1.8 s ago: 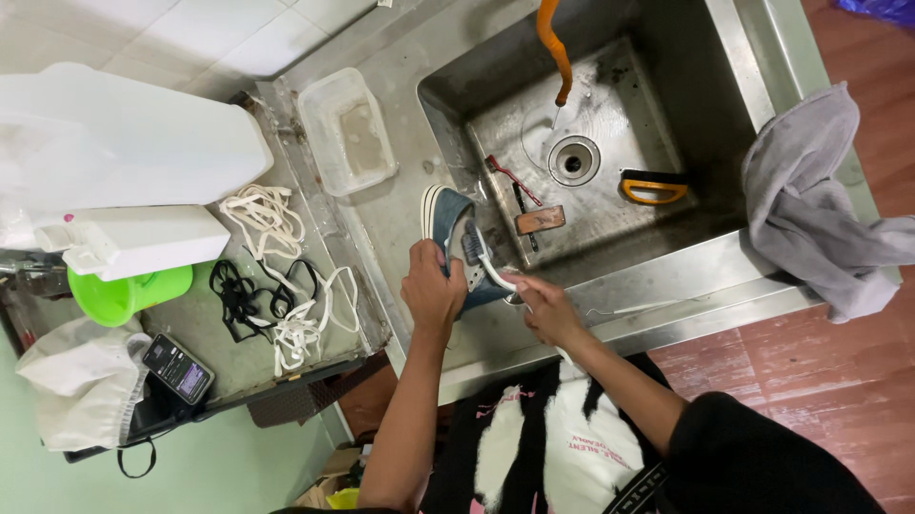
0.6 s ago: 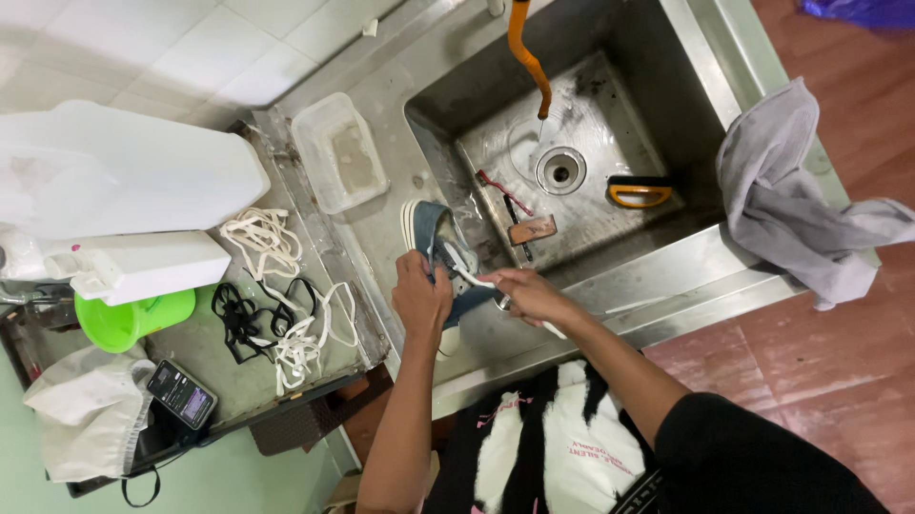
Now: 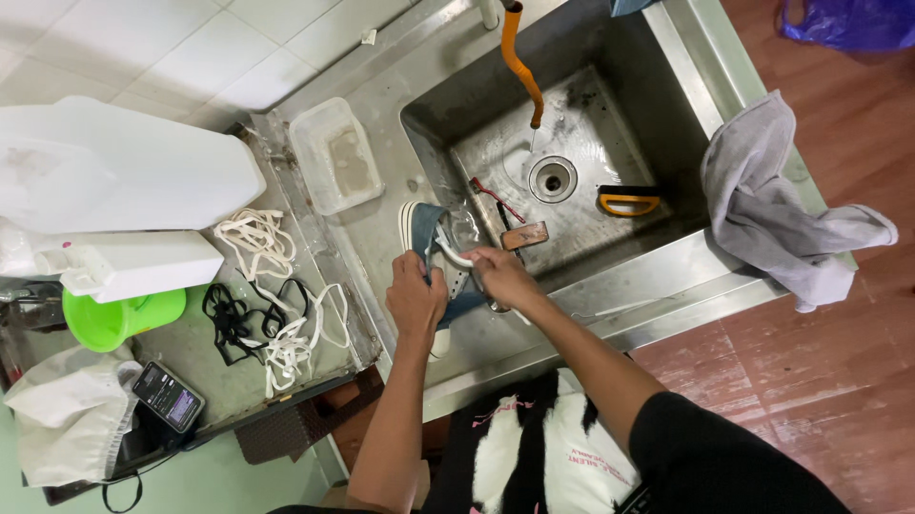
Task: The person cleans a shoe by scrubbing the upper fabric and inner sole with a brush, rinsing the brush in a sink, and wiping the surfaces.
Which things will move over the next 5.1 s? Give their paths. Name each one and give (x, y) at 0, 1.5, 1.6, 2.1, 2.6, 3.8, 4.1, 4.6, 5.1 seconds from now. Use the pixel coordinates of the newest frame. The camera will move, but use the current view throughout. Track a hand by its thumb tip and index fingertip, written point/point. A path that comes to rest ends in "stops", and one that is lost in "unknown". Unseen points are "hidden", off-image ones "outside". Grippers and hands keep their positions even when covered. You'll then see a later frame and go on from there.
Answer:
blue canvas sneaker: (439, 274) (428, 279) (427, 280) (442, 275) (446, 273) (428, 288) (427, 306) (440, 318) (473, 359)
white long-handled brush: (479, 271) (475, 269) (475, 290) (479, 289) (481, 258) (541, 323) (513, 342) (518, 349) (515, 350)
left hand: (434, 269)/(423, 275) (415, 277)/(409, 266) (414, 277)/(404, 260) (429, 268)/(420, 267) (437, 270)/(426, 270) (392, 290)/(405, 266) (398, 297)/(397, 269) (405, 282)/(431, 275) (472, 341)/(464, 323)
right hand: (477, 259)/(464, 262) (477, 258)/(463, 260) (472, 273)/(460, 277) (483, 284)/(479, 282) (487, 259)/(486, 264) (564, 336)/(566, 321) (535, 352)/(520, 333) (531, 344)/(520, 323) (526, 300)/(523, 252)

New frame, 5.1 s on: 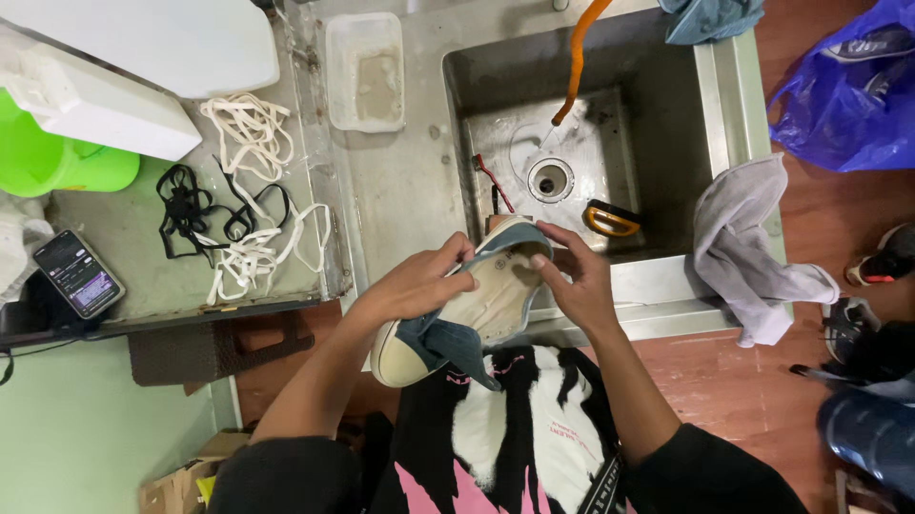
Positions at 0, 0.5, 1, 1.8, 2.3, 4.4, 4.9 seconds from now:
blue canvas sneaker: (465, 304) (477, 257) (481, 248) (406, 277) (367, 258) hidden (380, 232)
wooden block scrub brush: (510, 220) (510, 220) (510, 220) (510, 220) (510, 220) (542, 158) (516, 70)
left hand: (478, 282)/(466, 267) (330, 231)/(379, 222) (399, 241)/(392, 242) (324, 285)/(329, 229) (350, 271)/(324, 225) unknown
right hand: (529, 263)/(538, 218) (567, 248)/(577, 223) (549, 263)/(581, 239) (509, 284)/(512, 255) (566, 275)/(567, 253) (543, 171)/(542, 165) (515, 95)/(519, 69)

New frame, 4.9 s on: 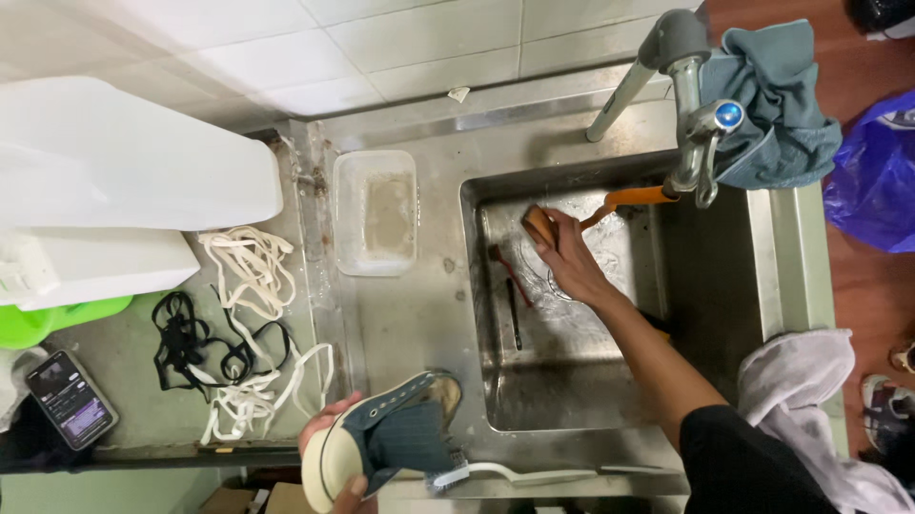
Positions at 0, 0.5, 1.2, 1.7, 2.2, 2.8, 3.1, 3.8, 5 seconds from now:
blue canvas sneaker: (383, 435) (358, 443) (402, 439) (393, 463) (419, 449) (383, 428) (416, 454) (398, 473) (386, 467)
wooden block scrub brush: (540, 227) (377, 208) (428, 332) (468, 432) (483, 401) (521, 437) (479, 413) (463, 476) hidden
left hand: (360, 480)/(326, 416) (335, 470)/(321, 403) (383, 467)/(357, 391) (377, 495)/(344, 424) (401, 483)/(378, 392) (341, 460)/(332, 391) (392, 487)/(374, 404) outside/(347, 435) outside/(325, 454)
right hand: (538, 246)/(543, 209) (394, 211)/(390, 207) (476, 408)/(469, 405) (468, 446)/(457, 429) (477, 416)/(480, 418) (513, 454)/(505, 428) (472, 434)/(470, 424) (447, 487)/(436, 462) (425, 504)/(439, 497)

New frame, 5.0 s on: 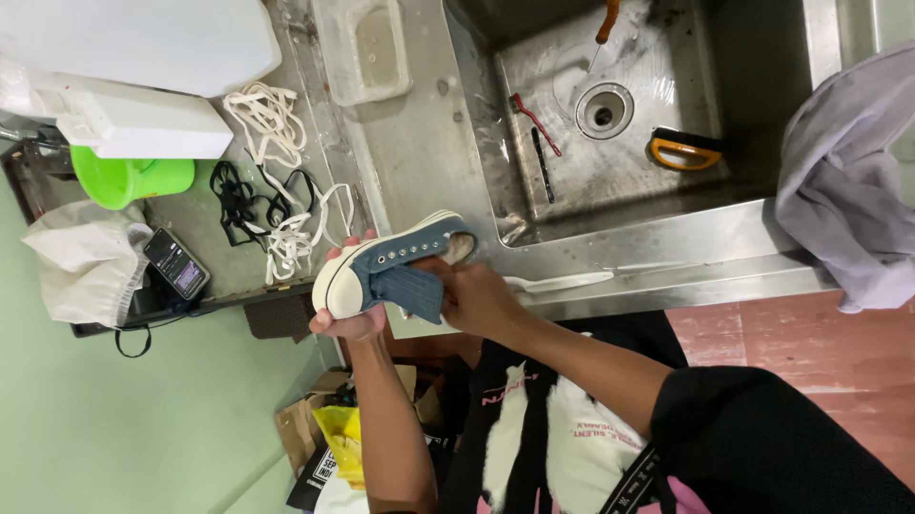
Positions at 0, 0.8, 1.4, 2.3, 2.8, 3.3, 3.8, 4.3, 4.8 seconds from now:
blue canvas sneaker: (392, 266) (407, 258) (444, 229) (441, 196) (448, 190) (455, 188) stops
wooden block scrub brush: hidden (478, 241) (489, 237) (508, 231) (477, 190) (482, 199) (487, 208) (495, 216) (504, 212)
left hand: (321, 320)/(333, 249) (348, 292)/(366, 220) (392, 224)/(398, 169) (404, 118)/(435, 122) (432, 106)/(456, 123) (434, 108)/(459, 126) (427, 106)/(455, 121) (428, 109)/(457, 121) (432, 103)/(460, 109)
right hand: (432, 298)/(445, 294) (472, 271)/(482, 254) (504, 249)/(505, 246) (516, 253)/(496, 237) (492, 207)/(470, 201) (489, 196)/(477, 191) (493, 220)/(483, 216) (511, 220)/(492, 215) (516, 224)/(497, 218)

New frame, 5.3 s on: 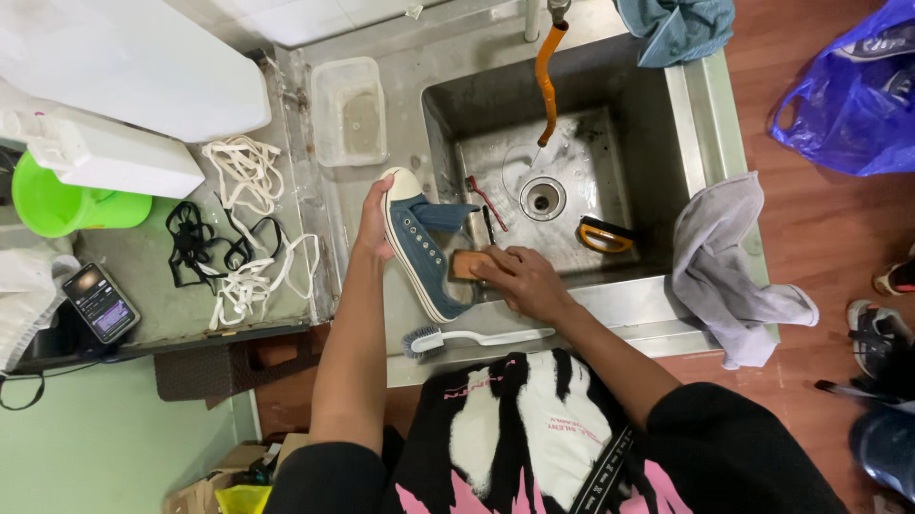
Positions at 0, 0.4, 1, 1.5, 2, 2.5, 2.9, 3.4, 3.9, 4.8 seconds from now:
blue canvas sneaker: (425, 246) (417, 241) (443, 233) (421, 244) (401, 248) (417, 261) (417, 242) (419, 249) (420, 260) (423, 259)
wooden block scrub brush: (473, 266) (556, 218) (559, 200) (402, 151) (420, 240) (452, 276) (387, 248) (406, 263) stops
left hand: (393, 177)/(418, 180) (338, 210)/(374, 178) (314, 256)/(376, 220) (408, 259)/(404, 263) (383, 222)/(349, 186) (370, 227)/(370, 204) (377, 223)/(375, 204) (374, 225)/(379, 204) (373, 223)/(368, 215) (374, 226)/(377, 226)
right hand: (493, 274)/(479, 264) (545, 239)/(559, 200) (512, 202)/(528, 199) (380, 184)/(411, 151) (402, 267)/(428, 241) (458, 300)/(465, 269) (381, 269)/(404, 242) (408, 287)/(417, 270) (412, 291)/(419, 266) (408, 289)/(422, 276)

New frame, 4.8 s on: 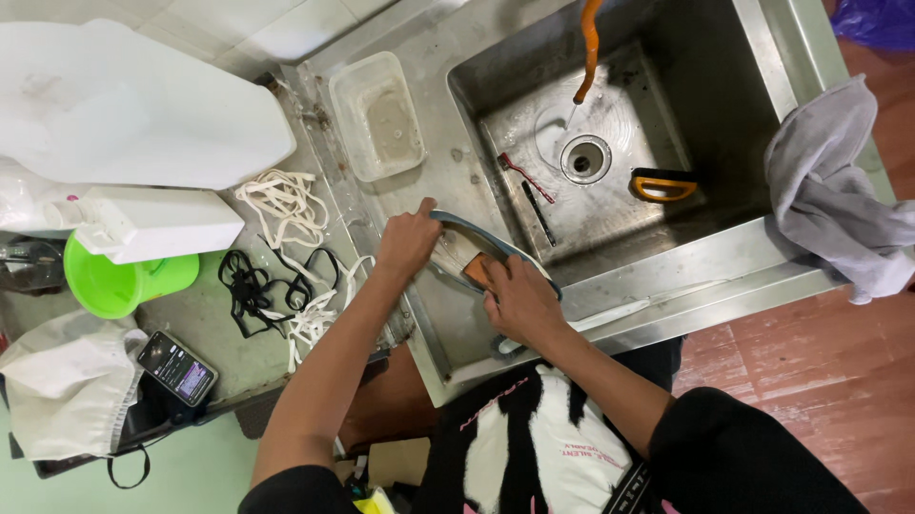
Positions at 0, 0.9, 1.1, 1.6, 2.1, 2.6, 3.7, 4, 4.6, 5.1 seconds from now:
wooden block scrub brush: (480, 270) (445, 244) (440, 247) (435, 249) (446, 251) (451, 262) (461, 260) (449, 252) (481, 274) (455, 253)
right hand: (486, 292)/(495, 274) (464, 272)/(445, 241) (462, 265)/(443, 244) (460, 268)/(442, 244) (469, 278)/(458, 259) (481, 281)/(476, 276) (481, 283)/(479, 281) (467, 274)/(454, 249) (490, 283)/(485, 275) (468, 270)/(463, 261)

